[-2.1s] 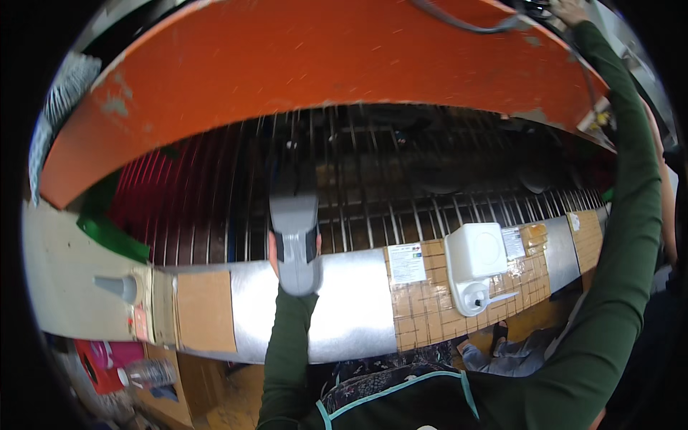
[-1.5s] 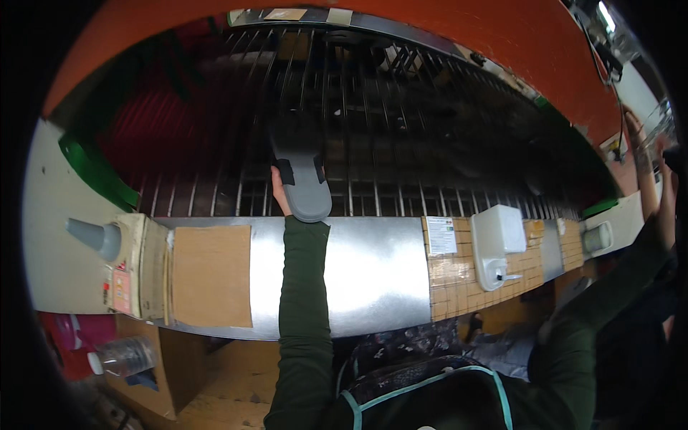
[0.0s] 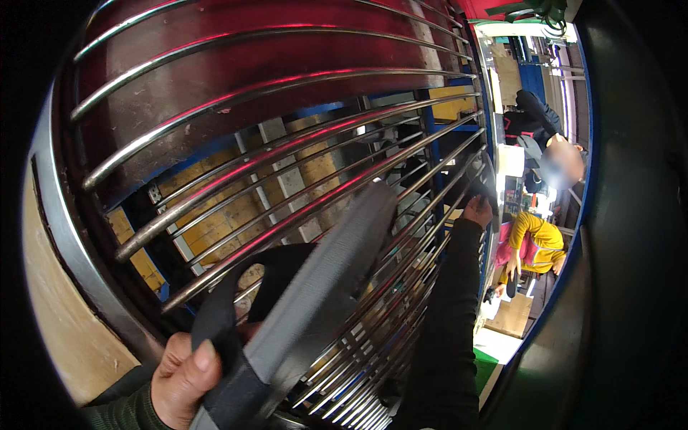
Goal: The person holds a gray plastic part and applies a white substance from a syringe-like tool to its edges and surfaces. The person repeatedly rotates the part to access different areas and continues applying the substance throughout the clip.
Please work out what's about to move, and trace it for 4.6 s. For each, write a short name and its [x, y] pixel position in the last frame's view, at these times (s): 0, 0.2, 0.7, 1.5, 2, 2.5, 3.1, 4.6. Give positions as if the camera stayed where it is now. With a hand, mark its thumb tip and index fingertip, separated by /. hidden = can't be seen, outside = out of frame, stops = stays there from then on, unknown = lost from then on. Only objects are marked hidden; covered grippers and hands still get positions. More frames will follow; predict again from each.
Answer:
gray flip-flop with black strap: [301, 312] [293, 327] [300, 343] [293, 210] [261, 178] [245, 141] [288, 157] [307, 235]
gray flip-flop with black strap: [485, 185] [489, 183] [480, 328] outside outside outside outside hidden
left hand: [214, 325]/[259, 329] [226, 321]/[271, 330] [273, 292]/[327, 322] [269, 156]/[316, 181] [241, 123]/[280, 141] [224, 100]/[257, 102] [270, 113]/[302, 115] [263, 190]/[309, 195]
right hand: [485, 199]/[487, 196] [494, 199]/[495, 198] [490, 362]/[498, 348] outside outside outside outside [402, 241]/[408, 230]

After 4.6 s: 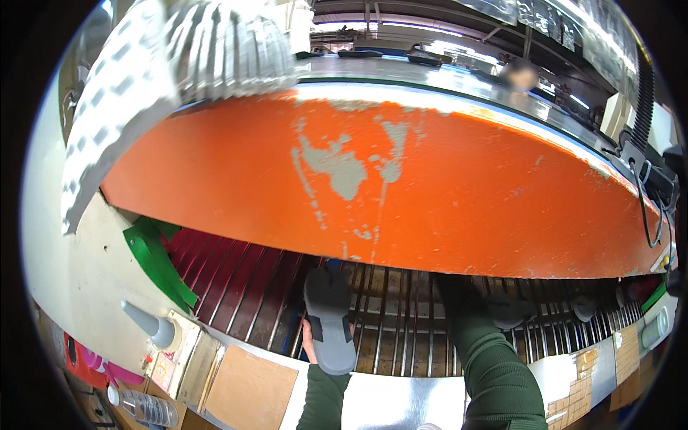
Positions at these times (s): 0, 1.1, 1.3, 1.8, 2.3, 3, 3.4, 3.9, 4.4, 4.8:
gray flip-flop with black strap: [330, 319] [349, 352] [411, 404] [441, 417] [444, 413] [466, 425] [493, 423] [486, 426] [491, 428] [494, 429]
white glue brush: [546, 415] [546, 415] [546, 415] [541, 422] [543, 421] [538, 426] outside [536, 406] [556, 384] [555, 389]
left hand: [301, 321]/[318, 310] [318, 360]/[337, 345] [377, 414]/[393, 396] [415, 429]/[430, 406] [404, 423]/[443, 402] [436, 426]/[465, 413] outside/[489, 418] outside/[468, 422] outside/[482, 427] outside/[486, 428]
right hand: [427, 263]/[424, 255] outside/[576, 420] [546, 423]/[554, 413] [544, 426]/[548, 422] [544, 425]/[549, 421] [542, 428]/[537, 429] outside/[546, 425] [536, 415]/[539, 404] [555, 390]/[561, 380] [555, 393]/[563, 383]

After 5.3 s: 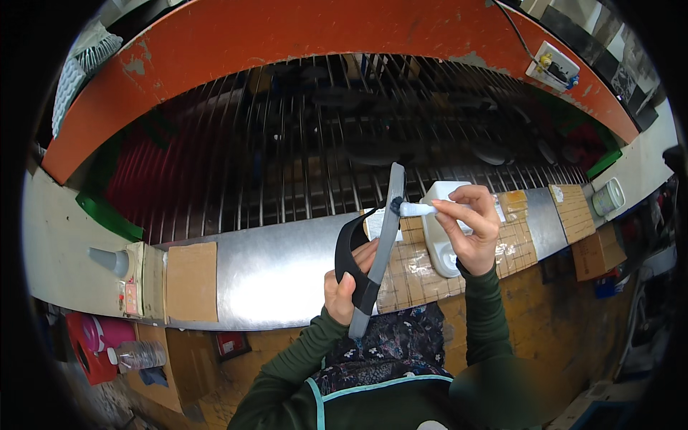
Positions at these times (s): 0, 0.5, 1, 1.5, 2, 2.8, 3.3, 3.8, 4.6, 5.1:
gray flip-flop with black strap: [378, 253] [380, 249] [381, 247] [379, 240] [376, 236] [366, 252] [370, 249] [364, 246] [376, 241] [377, 236]
white glue brush: [429, 209] [428, 212] [422, 219] [415, 225] [412, 235] [393, 230] [412, 226] [396, 269] [411, 249] [412, 253]
left hand: [347, 274]/[376, 249] [348, 261]/[376, 240] [344, 248]/[374, 233] [341, 240]/[372, 224] [340, 234]/[372, 217] [315, 246]/[368, 235] [325, 241]/[368, 233] [338, 246]/[354, 223] [358, 245]/[369, 230] [358, 238]/[373, 238]
right hand: [434, 216]/[436, 200] [435, 220]/[435, 204] [432, 225]/[430, 209] [426, 231]/[424, 216] [424, 239]/[419, 226] [406, 237]/[404, 223] [417, 243]/[416, 231] [401, 277]/[400, 265] [421, 256]/[419, 242] [421, 260]/[419, 246]

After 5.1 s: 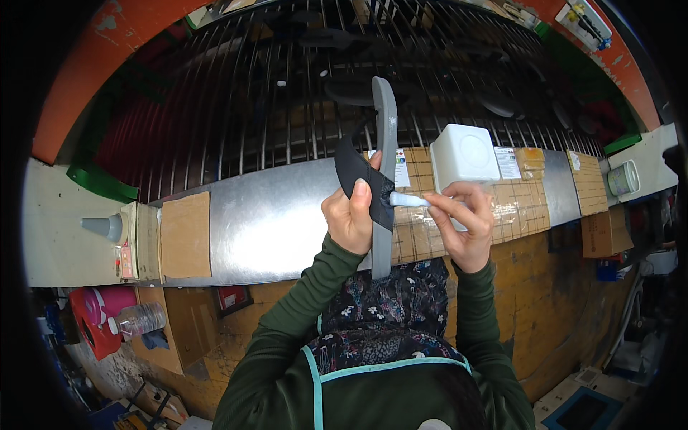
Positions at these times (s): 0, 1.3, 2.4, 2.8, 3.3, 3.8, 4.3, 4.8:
gray flip-flop with black strap: [381, 180] [388, 173] [392, 182] [400, 194] [371, 176] [375, 174] [382, 176] [388, 172]
white glue brush: [420, 201] [434, 203] [437, 198] [435, 214] [440, 243] [430, 223] [436, 214] [434, 214]
left hand: [358, 180]/[376, 182] [368, 175]/[382, 159] [360, 169]/[392, 172] [377, 224]/[389, 175] [393, 234]/[364, 156] [394, 247]/[362, 148] [395, 255]/[374, 148] [394, 253]/[383, 139]
right hand: [430, 209]/[428, 193] [439, 212]/[441, 197] [437, 213]/[438, 199] [442, 219]/[437, 208] [446, 248]/[442, 238] [444, 233]/[441, 220] [445, 223]/[446, 206] [445, 220]/[442, 205]

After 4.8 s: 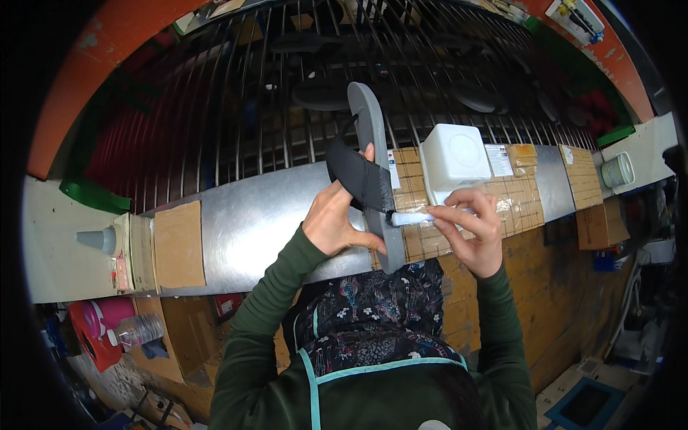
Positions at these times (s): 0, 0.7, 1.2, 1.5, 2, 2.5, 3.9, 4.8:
gray flip-flop with black strap: [375, 176] [379, 176] [381, 175] [383, 174] [376, 171] [371, 170] [362, 164] [363, 163]
white glue brush: [424, 217] [426, 213] [432, 210] [429, 207] [426, 214] [425, 218] [424, 217] [425, 202]
left hand: [385, 257]/[369, 143] [385, 258]/[375, 140] [385, 254]/[375, 137] [388, 256]/[379, 135] [383, 248]/[368, 131] [382, 243]/[361, 130] [379, 223]/[343, 122] [372, 183]/[340, 132]
right hand: [435, 222]/[431, 208] [438, 218]/[433, 204] [442, 215]/[439, 201] [441, 212]/[437, 198] [438, 218]/[433, 206] [437, 221]/[433, 208] [437, 222]/[433, 210] [440, 208]/[435, 194]

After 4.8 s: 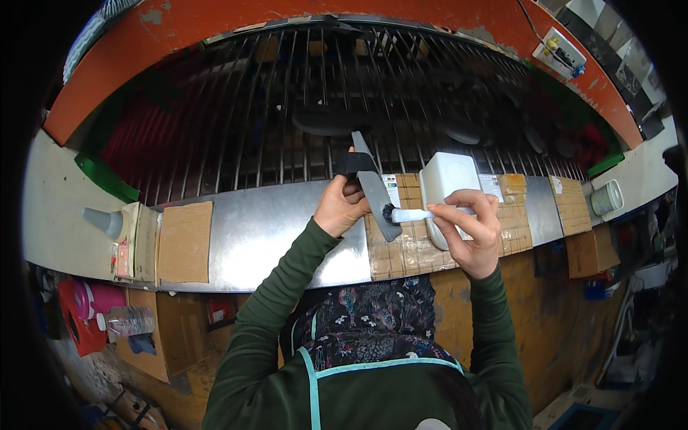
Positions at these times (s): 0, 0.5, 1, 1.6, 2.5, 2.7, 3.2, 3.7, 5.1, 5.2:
gray flip-flop with black strap: [371, 182] [376, 191] [384, 207] [397, 237] [403, 253] [403, 255] [400, 253] [400, 257] [403, 264] [403, 263]
white glue brush: [425, 214] [422, 207] [418, 203] [416, 207] [416, 218] [416, 220] [416, 224] [419, 231] [416, 206] [415, 208]
left hand: [378, 199]/[352, 154] [368, 192]/[374, 181] [372, 194]/[389, 197] [363, 205]/[407, 230] [363, 209]/[409, 238] [363, 210]/[409, 236] [358, 203]/[407, 231] [357, 204]/[408, 232] [370, 215]/[409, 252] [371, 215]/[409, 250]
right hand: [437, 220]/[433, 206] [435, 213]/[430, 198] [430, 207]/[424, 194] [429, 209]/[421, 196] [429, 218]/[422, 209] [429, 220]/[423, 210] [427, 225]/[422, 213] [432, 231]/[424, 221] [433, 208]/[427, 197] [430, 209]/[424, 198]

